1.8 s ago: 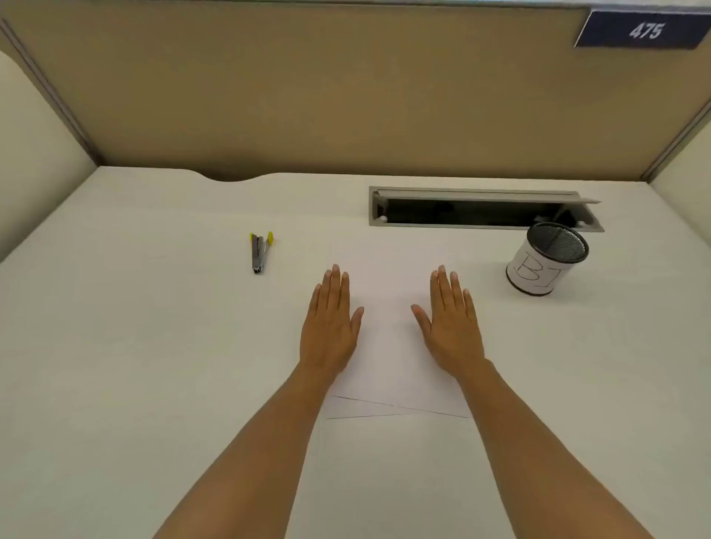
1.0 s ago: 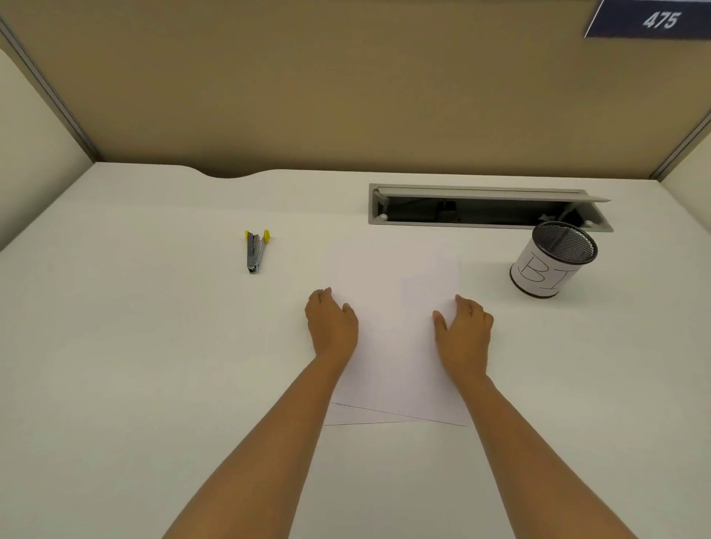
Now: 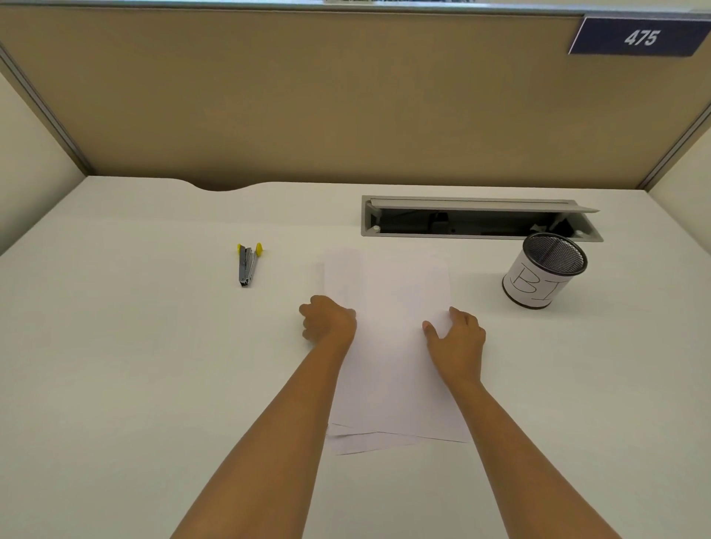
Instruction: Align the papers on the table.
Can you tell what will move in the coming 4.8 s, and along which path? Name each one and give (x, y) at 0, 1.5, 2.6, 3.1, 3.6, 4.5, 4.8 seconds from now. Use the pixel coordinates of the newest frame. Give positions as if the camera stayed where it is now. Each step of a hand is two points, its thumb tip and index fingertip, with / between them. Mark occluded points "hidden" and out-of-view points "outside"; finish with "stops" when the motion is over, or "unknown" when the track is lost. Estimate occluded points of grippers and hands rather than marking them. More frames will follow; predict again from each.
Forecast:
stack of white papers: (391, 342) (405, 268) (379, 218) (384, 253) (388, 331) (397, 267) (396, 262)
left hand: (350, 311)/(325, 309) (350, 253)/(336, 227) (336, 232)/(331, 222) (336, 249)/(325, 243) (291, 333)/(291, 318) (308, 278)/(306, 260) (307, 277)/(309, 261)
right hand: (429, 322)/(454, 309) (445, 277)/(453, 258) (453, 268)/(458, 250) (432, 274)/(445, 252) (443, 318)/(447, 304) (463, 286)/(469, 265) (463, 290)/(468, 271)

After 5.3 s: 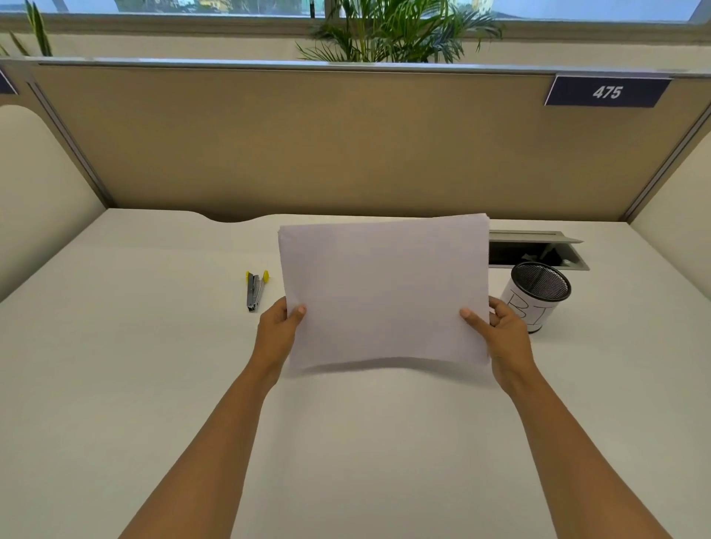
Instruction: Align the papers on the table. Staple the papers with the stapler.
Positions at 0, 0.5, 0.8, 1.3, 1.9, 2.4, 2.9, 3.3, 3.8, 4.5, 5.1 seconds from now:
stack of white papers: (388, 291) (389, 282) (398, 274) (386, 272) (383, 277) (400, 248) (391, 222) (341, 194) (297, 172) (290, 182) (328, 181)
small metal stapler with yellow tips: (256, 290) (256, 290) (256, 290) (256, 290) (256, 290) (256, 290) (256, 290) (256, 290) (256, 290) (260, 287) (335, 291)
left hand: (301, 306)/(307, 294) (328, 321)/(330, 310) (311, 307)/(303, 284) (318, 278)/(318, 267) (310, 280)/(315, 268) (335, 306)/(339, 304) (332, 292)/(334, 281) (294, 255)/(294, 244) (260, 230)/(260, 223) (253, 235)/(254, 228) (283, 234)/(283, 226)
right hand: (461, 311)/(470, 294) (413, 311)/(420, 296) (432, 304)/(436, 282) (433, 281)/(443, 253) (431, 303)/(426, 285) (427, 283)/(431, 269) (408, 270)/(416, 257) (364, 258)/(371, 242) (271, 279)/(289, 275) (258, 284)/(261, 285) (342, 278)/(320, 278)

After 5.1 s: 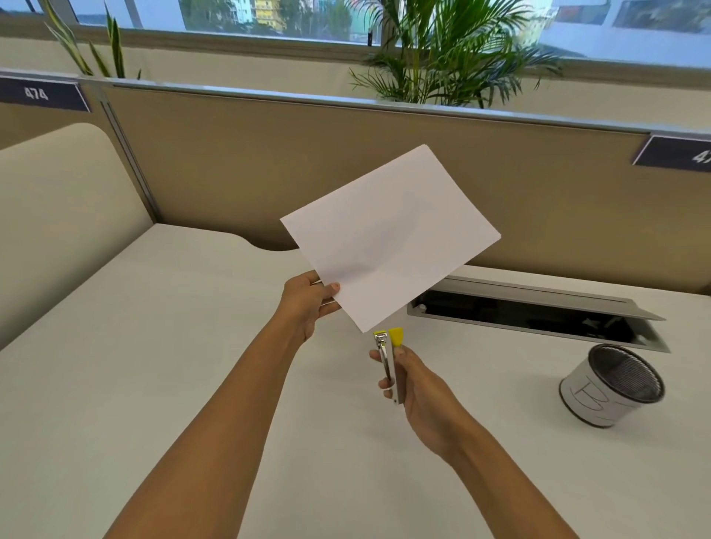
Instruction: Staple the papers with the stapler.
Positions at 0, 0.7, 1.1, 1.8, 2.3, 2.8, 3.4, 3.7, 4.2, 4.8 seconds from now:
stack of white papers: (390, 235) (418, 235) (420, 241) (436, 250) (439, 256) (441, 260) (446, 260) (447, 269) (427, 299) (468, 301)
small metal stapler with yellow tips: (390, 365) (402, 375) (405, 369) (405, 366) (401, 374) (398, 377) (403, 391) (429, 405) (433, 422) (454, 438)
left hand: (336, 288)/(334, 276) (354, 287)/(354, 274) (355, 293)/(355, 278) (363, 295)/(363, 280) (366, 300)/(365, 285) (366, 302)/(367, 287) (362, 292)/(364, 275) (357, 281)/(362, 263) (358, 268)/(368, 258) (398, 228)/(413, 222)
right hand: (398, 349)/(373, 346) (403, 345)/(380, 354) (411, 339)/(383, 344) (398, 327)/(377, 348) (393, 339)/(377, 351) (390, 342)/(373, 353) (392, 356)/(383, 361) (419, 400)/(427, 382) (425, 416)/(437, 400) (502, 260)/(508, 237)

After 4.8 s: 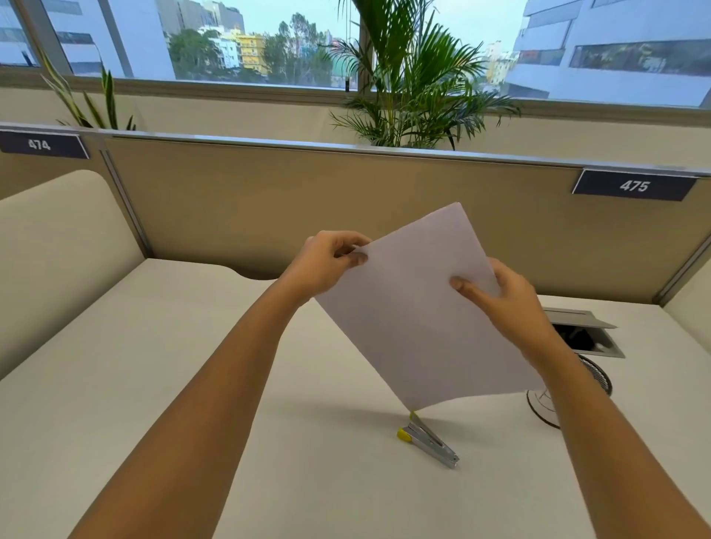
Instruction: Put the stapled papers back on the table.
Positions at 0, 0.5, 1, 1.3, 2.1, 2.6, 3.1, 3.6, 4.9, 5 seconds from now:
stack of white papers: (428, 313) (448, 304) (449, 265) (464, 242) (483, 228) (455, 211) (478, 234) (470, 218) (415, 268) (403, 284)
left hand: (366, 255)/(379, 249) (353, 198)/(352, 190) (363, 139)/(361, 137) (367, 86)/(371, 89) (495, 75)/(483, 83) (407, 110)/(431, 96) (387, 100)/(401, 85) (368, 138)/(376, 122) (458, 142)/(428, 139) (443, 143)/(415, 145)
right hand: (452, 277)/(458, 258) (502, 255)/(502, 253) (526, 215)/(518, 215) (558, 190)/(544, 189) (553, 174)/(536, 148) (560, 148)/(589, 112) (646, 93)/(625, 91) (661, 44)/(648, 48) (450, 177)/(442, 163) (422, 187)/(417, 171)

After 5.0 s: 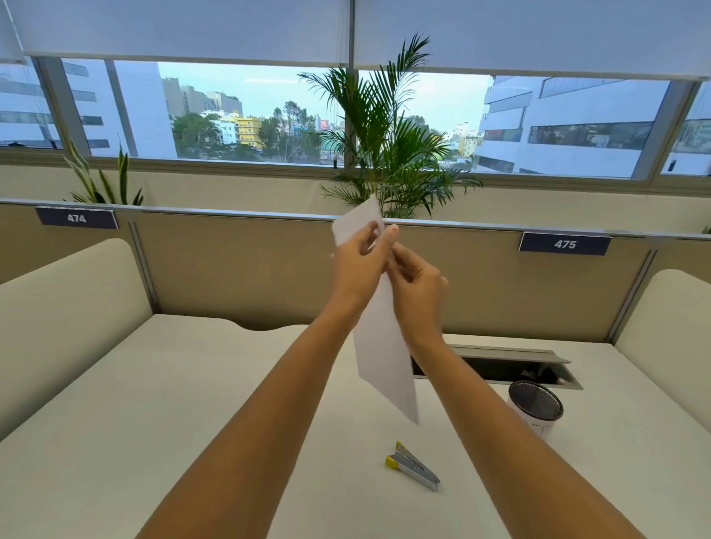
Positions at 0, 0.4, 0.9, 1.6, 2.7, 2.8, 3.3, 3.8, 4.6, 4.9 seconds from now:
stack of white papers: (378, 317) (337, 308) (312, 334) (291, 393) (278, 362) (278, 364) (281, 365) (283, 363) (277, 364) (277, 364)
left hand: (396, 225)/(382, 223) (313, 241)/(320, 235) (268, 263)/(271, 258) (255, 372)/(250, 366) (237, 360)/(235, 352) (237, 360)/(234, 353) (238, 365)/(236, 359) (242, 366)/(238, 359) (279, 434)/(282, 417) (262, 451)/(265, 434)
right hand: (387, 250)/(383, 239) (357, 273)/(365, 251) (357, 330)/(359, 323) (320, 391)/(338, 385) (312, 363)/(321, 356) (312, 365)/(320, 358) (314, 370)/(325, 360) (318, 370)/(324, 361) (393, 457)/(407, 438) (405, 468)/(405, 453)

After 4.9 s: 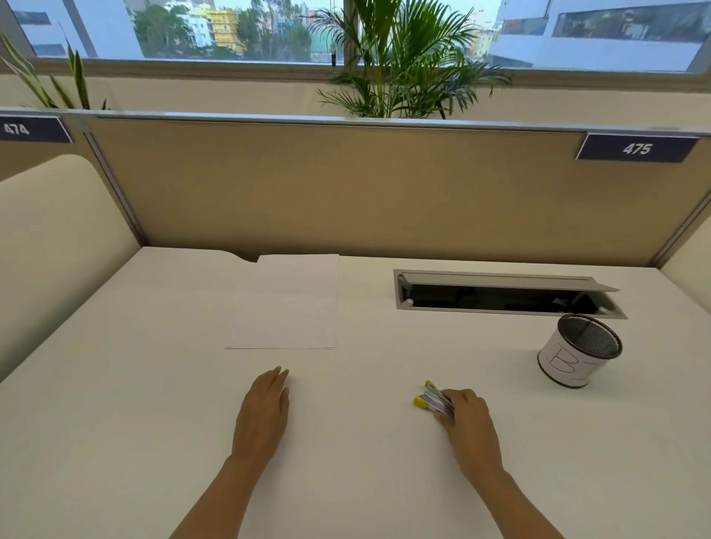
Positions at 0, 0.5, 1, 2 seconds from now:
small metal stapler with yellow tips: (435, 401) (337, 368) (343, 365) (344, 372)
left hand: (282, 395)/(283, 377) (261, 390)/(261, 373) stops
right hand: (440, 409)/(439, 392) (337, 375)/(342, 362) (339, 369)/(354, 367) (335, 383)/(358, 375)

